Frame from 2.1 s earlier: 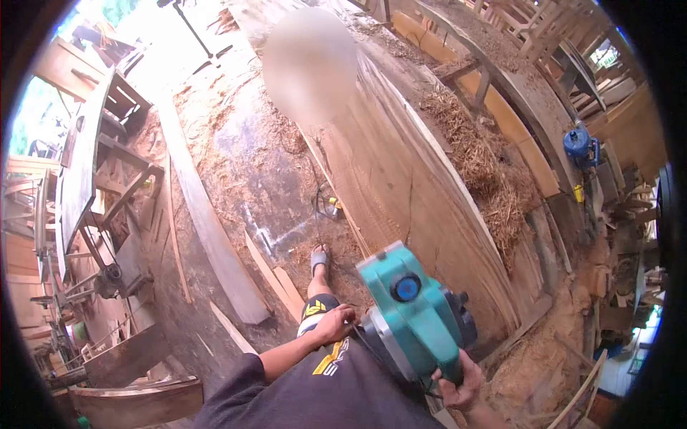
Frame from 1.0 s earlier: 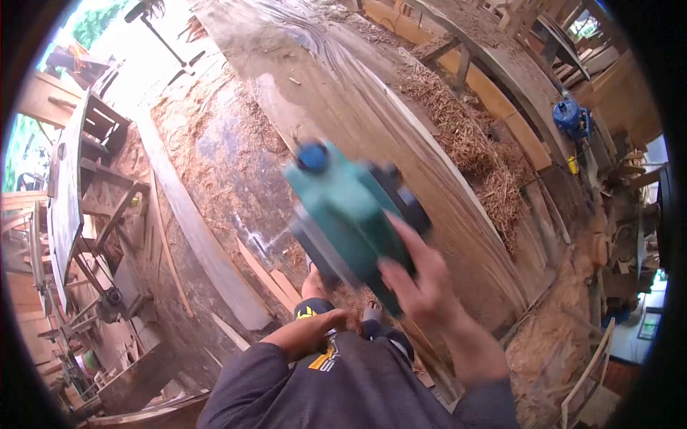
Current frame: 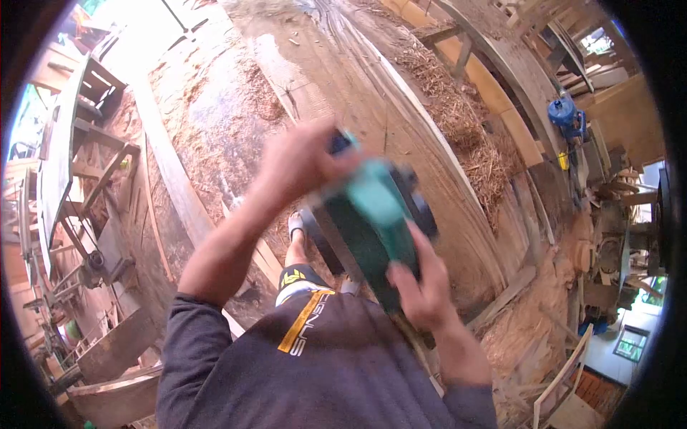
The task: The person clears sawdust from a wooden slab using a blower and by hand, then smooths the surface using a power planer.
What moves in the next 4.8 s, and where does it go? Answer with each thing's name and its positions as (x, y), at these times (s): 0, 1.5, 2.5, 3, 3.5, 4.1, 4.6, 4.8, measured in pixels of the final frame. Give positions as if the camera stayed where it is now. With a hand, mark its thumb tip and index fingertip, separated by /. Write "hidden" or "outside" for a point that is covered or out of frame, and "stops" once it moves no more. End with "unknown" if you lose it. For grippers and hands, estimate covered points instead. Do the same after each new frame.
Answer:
teal electric power planer: (367, 220) (296, 106) (274, 80) (261, 47) (393, 268) (251, 30) (343, 156) (419, 313)
black power cord: hidden (290, 223) (303, 260) (256, 185) (334, 293) (262, 191) (276, 277) (330, 323)
left hand: (356, 156)/(339, 140) (266, 216)/(262, 223) (279, 224)/(292, 233) (221, 187)/(238, 189) (333, 252)/(334, 248) (229, 187)/(245, 191) (245, 203)/(254, 210) (339, 304)/(326, 285)
right hand: (394, 265)/(402, 222) (314, 113)/(318, 92) (289, 77)/(299, 64) (263, 34)/(273, 26) (429, 335)/(434, 301) (246, 15)/(259, 10) (360, 194)/(370, 149) (440, 365)/(450, 337)

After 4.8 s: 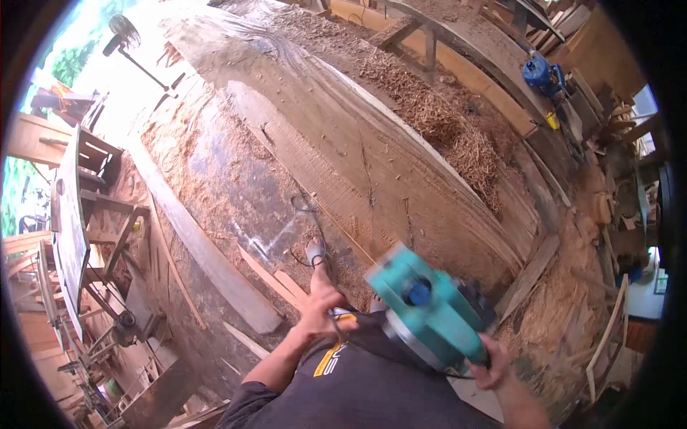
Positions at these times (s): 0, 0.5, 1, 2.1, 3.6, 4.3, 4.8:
teal electric power planer: (432, 313) (328, 212) (188, 68) (184, 67) (176, 57) (253, 125) (179, 64)
black power cord: (349, 339) (319, 319) (188, 193) (190, 175) (200, 136) (229, 190) (206, 160)
left hand: (353, 319)/(339, 304) (297, 251)/(316, 259) (220, 197)/(237, 206) (216, 167)/(232, 172) (201, 164)/(213, 171) (242, 174)/(242, 179) (210, 162)/(216, 170)
right hand: (462, 360)/(468, 330) (363, 251)/(365, 214) (183, 55)/(193, 50) (188, 59)/(195, 52) (175, 43)/(181, 41) (259, 138)/(281, 119) (185, 52)/(189, 49)

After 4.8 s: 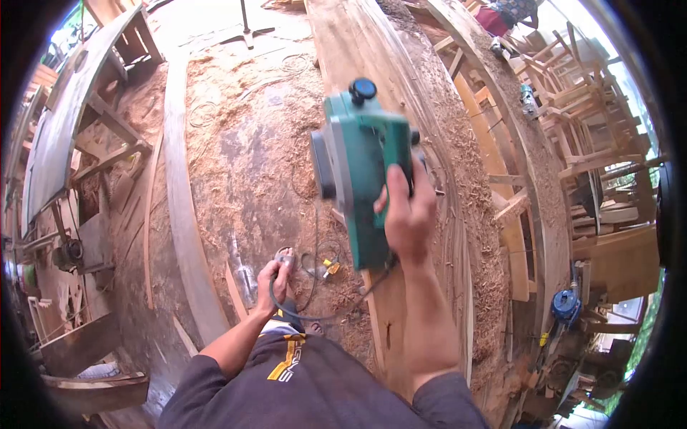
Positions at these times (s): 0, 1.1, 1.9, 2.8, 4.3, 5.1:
teal electric power planer: (365, 166) outside (395, 213) (405, 334) (403, 310) (355, 54)
black power cord: (309, 317) (331, 407) (313, 276) (311, 262) stops
left hand: (285, 264)/(286, 274) (356, 419)/(353, 410) (292, 288)/(297, 293) (327, 159)/(334, 159) (321, 145)/(322, 146) (260, 188)/(259, 197)
right hand: (395, 170)/(394, 152) outside (413, 193)/(406, 188) (422, 387)/(427, 359) (416, 372)/(429, 343) (361, 37)/(366, 34)

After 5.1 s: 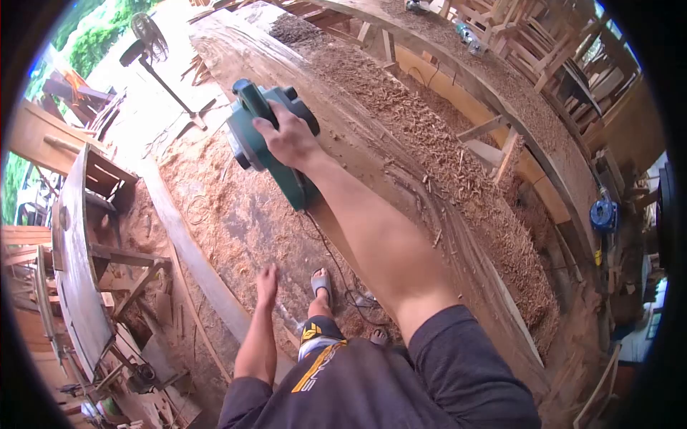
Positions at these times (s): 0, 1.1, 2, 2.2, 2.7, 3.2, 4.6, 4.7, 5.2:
teal electric power planer: (268, 137) (307, 211) (415, 328) (422, 336) (256, 140) (323, 170) (449, 380) (478, 414) outside
black power cord: (339, 270) (339, 270) (339, 270) (339, 270) (339, 270) (339, 270) (339, 270) (339, 270) outside
left hand: (273, 269)/(276, 275) (260, 245)/(268, 239) (281, 175)/(274, 167) (279, 177)/(279, 170) (290, 317)/(289, 323) (242, 238)/(250, 231) (425, 395)/(431, 380) (428, 410)/(436, 400) (452, 421)/(450, 414)
right hand: (261, 122)/(268, 108) (332, 222)/(333, 200) (449, 375)/(454, 344) (456, 387)/(462, 358) (263, 141)/(269, 121) (297, 176)/(306, 149) (447, 375)/(437, 368) (484, 413)/(472, 406) outside

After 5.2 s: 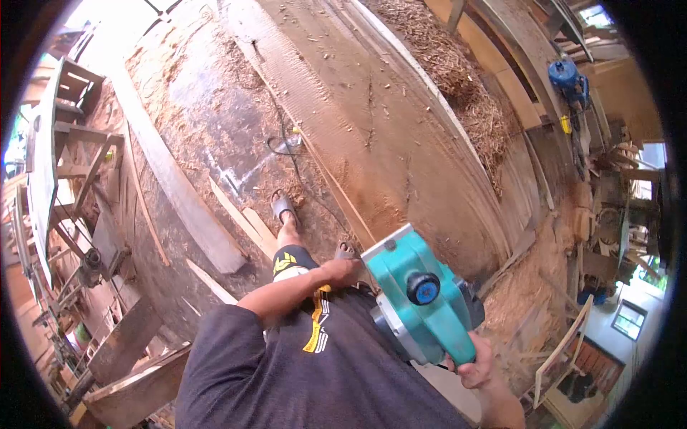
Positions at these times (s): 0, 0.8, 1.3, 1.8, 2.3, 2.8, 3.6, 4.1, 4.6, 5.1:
teal electric power planer: (421, 300) (230, 60) outside (238, 27) outside outside outside outside outside outside
black power cord: (360, 281) (363, 239) (204, 140) (246, 160) (241, 99) (243, 80) stops
left hand: (359, 280)/(360, 271) (328, 254)/(327, 253) (138, 113)/(147, 115) (203, 81)/(200, 85) (218, 77)/(219, 76) outside (187, 14)/(195, 17) outside outside (179, 52)/(180, 57)
right hand: (461, 368)/(452, 348) (235, 16)/(250, 49) outside (234, 14)/(266, 54) outside outside outside outside outside unknown

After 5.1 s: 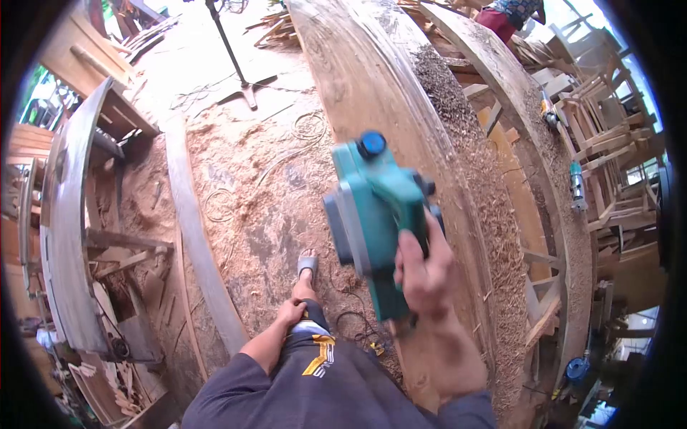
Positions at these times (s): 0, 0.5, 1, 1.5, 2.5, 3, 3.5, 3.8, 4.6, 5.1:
teal electric power planer: (378, 217) (344, 101) (378, 185) (299, 6) (307, 15) outside outside (309, 19) outside (320, 41)
left hand: (306, 305)/(302, 302) (288, 113)/(295, 117) (304, 97)/(317, 103) (254, 187)/(249, 197) (314, 4)/(306, 4) (258, 11)/(264, 15) outside (310, 8)/(311, 7) (261, 85)/(262, 92) outside/(288, 3)
right hand: (408, 230)/(408, 205) (363, 105)/(366, 92) (409, 242)/(420, 218) outside/(318, 0) (318, 14)/(333, 24) outside outside (323, 22)/(337, 28) outside (325, 42)/(339, 43)

